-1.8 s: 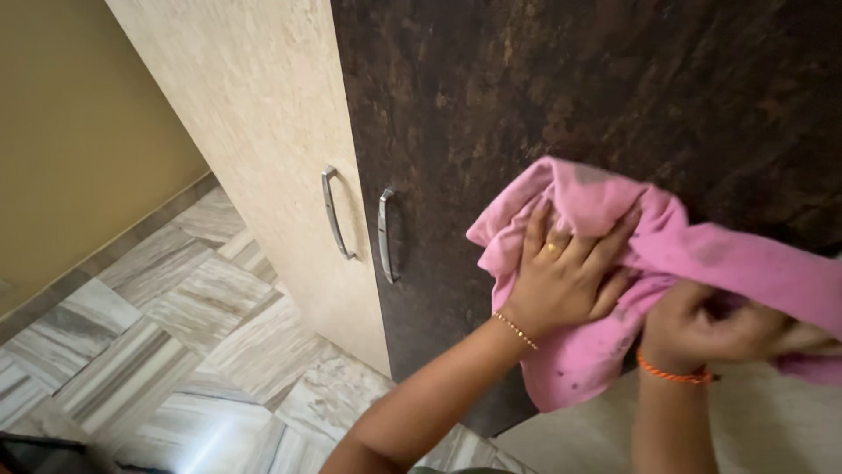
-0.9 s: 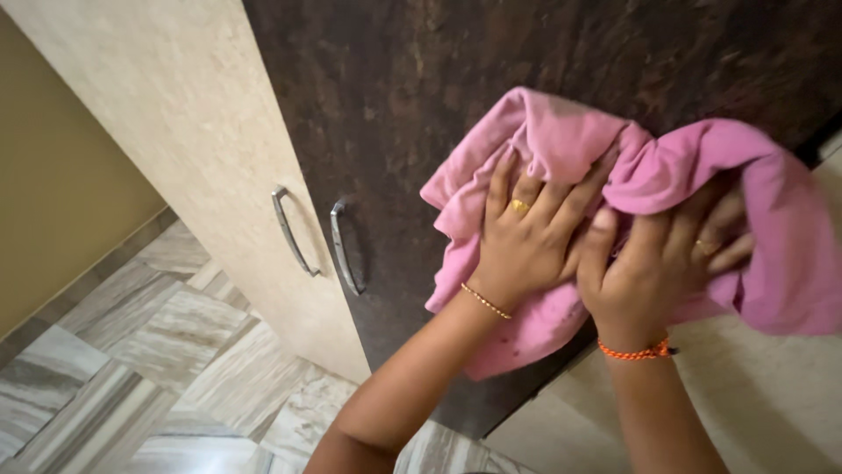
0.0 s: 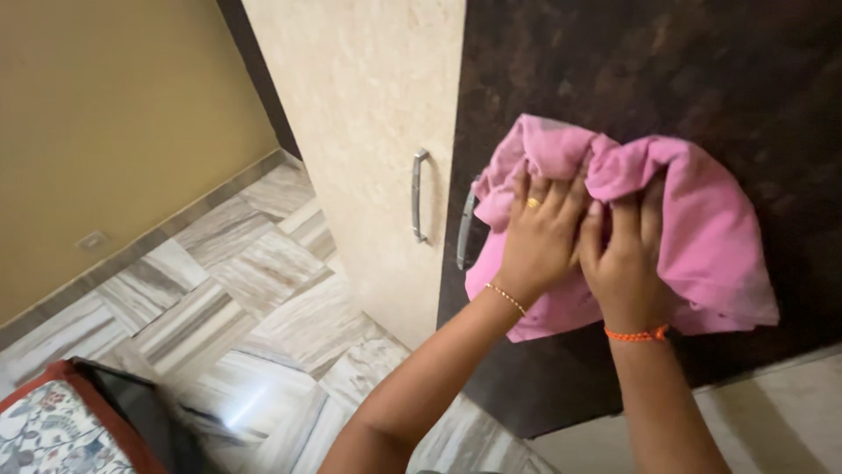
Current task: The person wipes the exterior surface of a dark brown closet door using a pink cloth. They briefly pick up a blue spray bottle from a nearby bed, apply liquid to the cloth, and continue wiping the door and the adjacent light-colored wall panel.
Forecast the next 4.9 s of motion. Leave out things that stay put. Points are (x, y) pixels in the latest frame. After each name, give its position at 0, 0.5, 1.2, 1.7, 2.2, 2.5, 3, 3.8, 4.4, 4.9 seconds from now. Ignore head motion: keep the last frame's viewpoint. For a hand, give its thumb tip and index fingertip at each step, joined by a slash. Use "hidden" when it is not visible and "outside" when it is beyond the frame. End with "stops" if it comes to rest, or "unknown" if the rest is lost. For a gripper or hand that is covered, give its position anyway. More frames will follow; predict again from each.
pink cloth: (612, 217) (628, 198) (539, 215) (740, 196) (814, 299) outside outside (751, 194) (624, 219) (681, 256)
left hand: (597, 213)/(590, 159) (610, 212)/(632, 163) (527, 233)/(525, 197) (741, 218)/(776, 156) (798, 301)/(807, 255) outside outside (708, 190)/(723, 140) (598, 210)/(601, 178) (659, 257)/(658, 222)
right hand: (595, 203)/(619, 166) (638, 187)/(667, 158) (524, 200)/(532, 167) (802, 187)/(825, 165) (804, 281)/outside outside outside (714, 182)/(783, 121) (591, 196)/(619, 147) (665, 242)/(683, 194)

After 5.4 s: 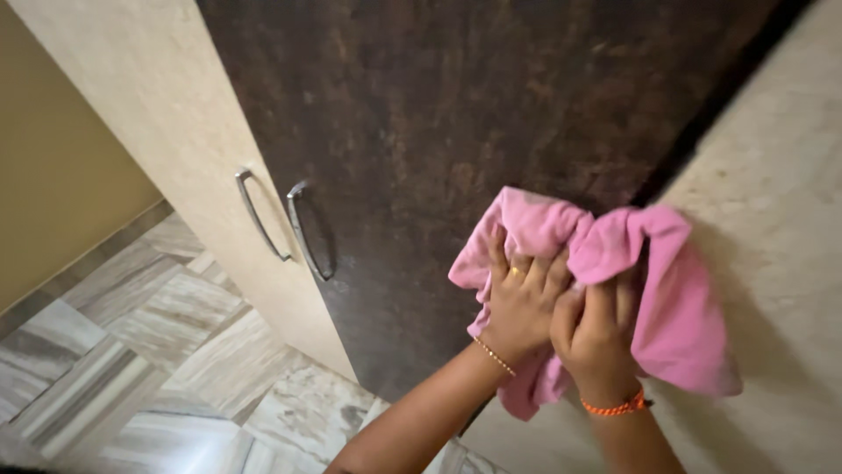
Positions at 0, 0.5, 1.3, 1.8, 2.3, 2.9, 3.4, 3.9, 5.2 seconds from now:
pink cloth: (592, 283) (680, 247) (589, 219) (491, 248) (532, 198) (581, 225) (556, 231) (575, 171) (562, 232)
left hand: (584, 290)/(586, 260) (650, 240)/(656, 188) (559, 214)/(569, 165) (480, 244)/(467, 195) (502, 211)/(482, 145) (564, 235)/(561, 164) (541, 224)/(523, 149) (554, 190)/(555, 106) (560, 239)/(542, 153)
right hand: (578, 282)/(589, 240) (647, 249)/(700, 192) (557, 208)/(592, 153) (475, 238)/(490, 195) (468, 164)/(520, 88) (566, 183)/(597, 135) (538, 195)/(574, 134) (582, 141)/(604, 74) (578, 193)/(599, 132)

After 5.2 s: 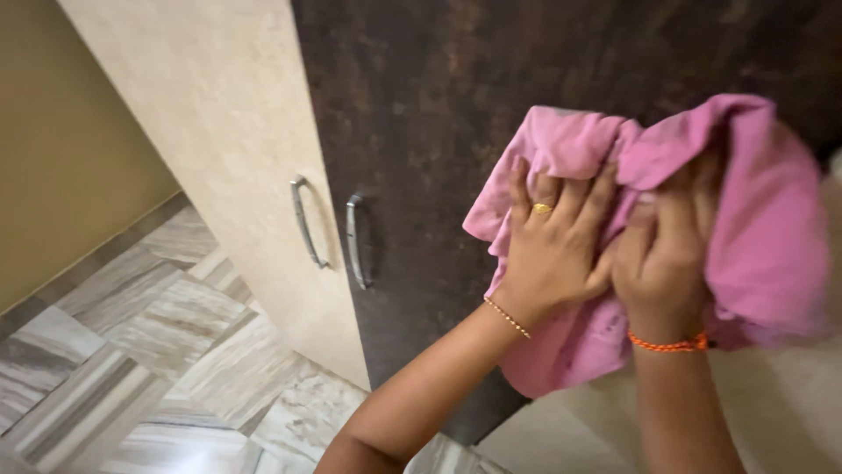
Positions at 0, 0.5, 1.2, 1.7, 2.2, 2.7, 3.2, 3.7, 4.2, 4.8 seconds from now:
pink cloth: (631, 230) (757, 269) (712, 276) (689, 286) (679, 298) (720, 275) (643, 324) (734, 241) (732, 289) (823, 324)
left hand: (627, 239)/(612, 156) (738, 282)/(754, 211) (668, 291)/(666, 224) (656, 277)/(660, 221) (655, 290)/(665, 249) (688, 270)/(696, 204) (614, 319)/(626, 277) (684, 250)/(710, 182) (683, 294)/(684, 234) (770, 328)/(796, 276)
right hand: (651, 193)/(674, 137) (785, 256)/(803, 205) (695, 239)/(720, 200) (678, 242)/(715, 218) (667, 266)/(691, 236) (706, 238)/(731, 199) (638, 293)/(662, 256) (738, 199)/(745, 166) (716, 251)/(752, 201) (828, 302)/outside

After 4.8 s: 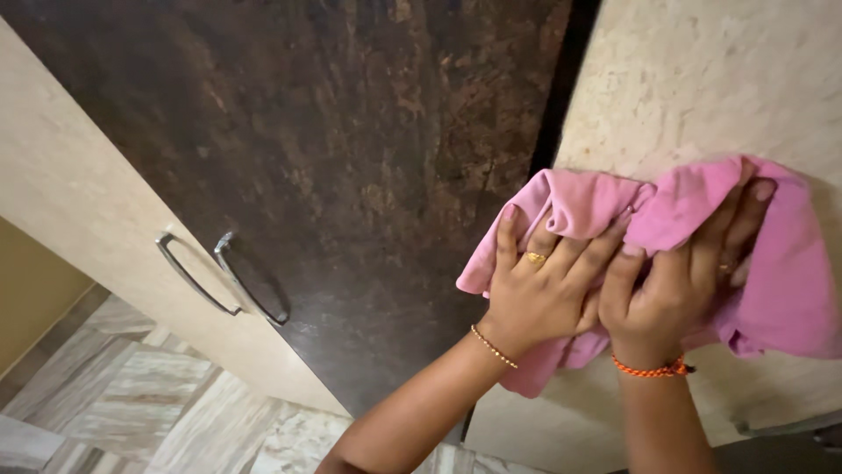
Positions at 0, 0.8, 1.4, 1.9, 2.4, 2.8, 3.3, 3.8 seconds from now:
pink cloth: (645, 257) (512, 245) (363, 227) (342, 250) (374, 229) (304, 207) (295, 230) (290, 181)
left hand: (612, 270)/(620, 217) (482, 245)/(474, 202) (341, 224)/(329, 181) (329, 248)/(303, 207) (372, 227)/(352, 173) (285, 198)/(237, 155) (294, 232)/(252, 191) (224, 158)/(180, 103)
right hand: (639, 237)/(682, 177) (481, 212)/(497, 158) (314, 200)/(312, 144) (310, 229)/(317, 190) (363, 203)/(374, 171) (249, 180)/(241, 135) (268, 217)/(248, 183) (389, 197)/(400, 189)

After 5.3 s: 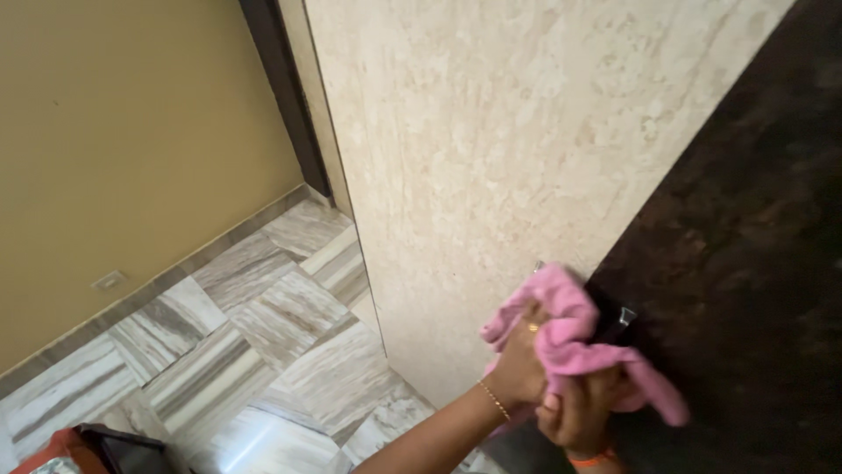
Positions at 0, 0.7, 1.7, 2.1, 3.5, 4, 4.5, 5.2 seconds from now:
pink cloth: (568, 342) (596, 362) (589, 310) (542, 328) (500, 331) (524, 310) (521, 346) outside
left hand: (585, 366)/(597, 331) (598, 364)/(592, 343) (574, 296)/(569, 248) (539, 326)/(540, 293) (507, 343)/(502, 295) (525, 314)/(515, 267) (536, 371)/(513, 309) outside
right hand: (552, 392)/(568, 348) (575, 390)/(606, 353) (564, 319)/(588, 281) (511, 348)/(523, 308) (489, 353)/(502, 316) (511, 332)/(517, 290) (521, 379)/(529, 332) outside

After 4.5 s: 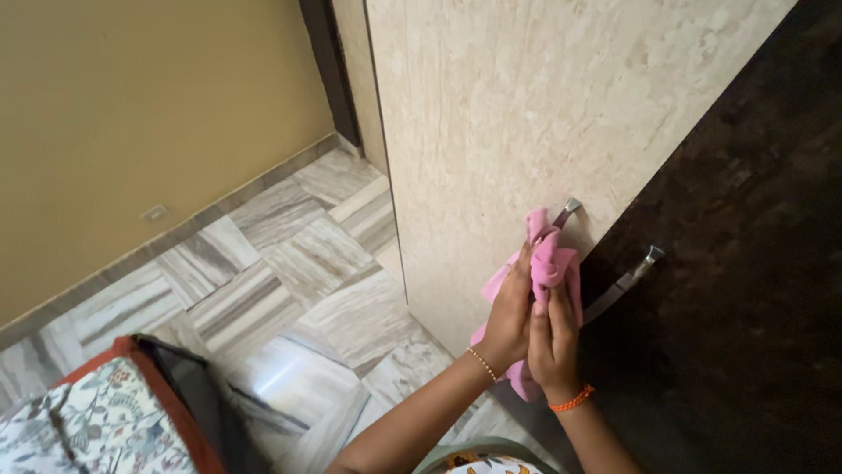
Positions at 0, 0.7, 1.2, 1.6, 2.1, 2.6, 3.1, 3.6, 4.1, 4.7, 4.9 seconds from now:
pink cloth: (543, 274) (357, 435) outside outside outside outside outside outside outside outside outside
left hand: (556, 295)/(540, 237) (353, 406)/(341, 415) outside outside outside outside outside outside outside outside outside
right hand: (539, 305)/(553, 263) (375, 448)/(377, 416) outside outside outside outside outside outside outside outside outside

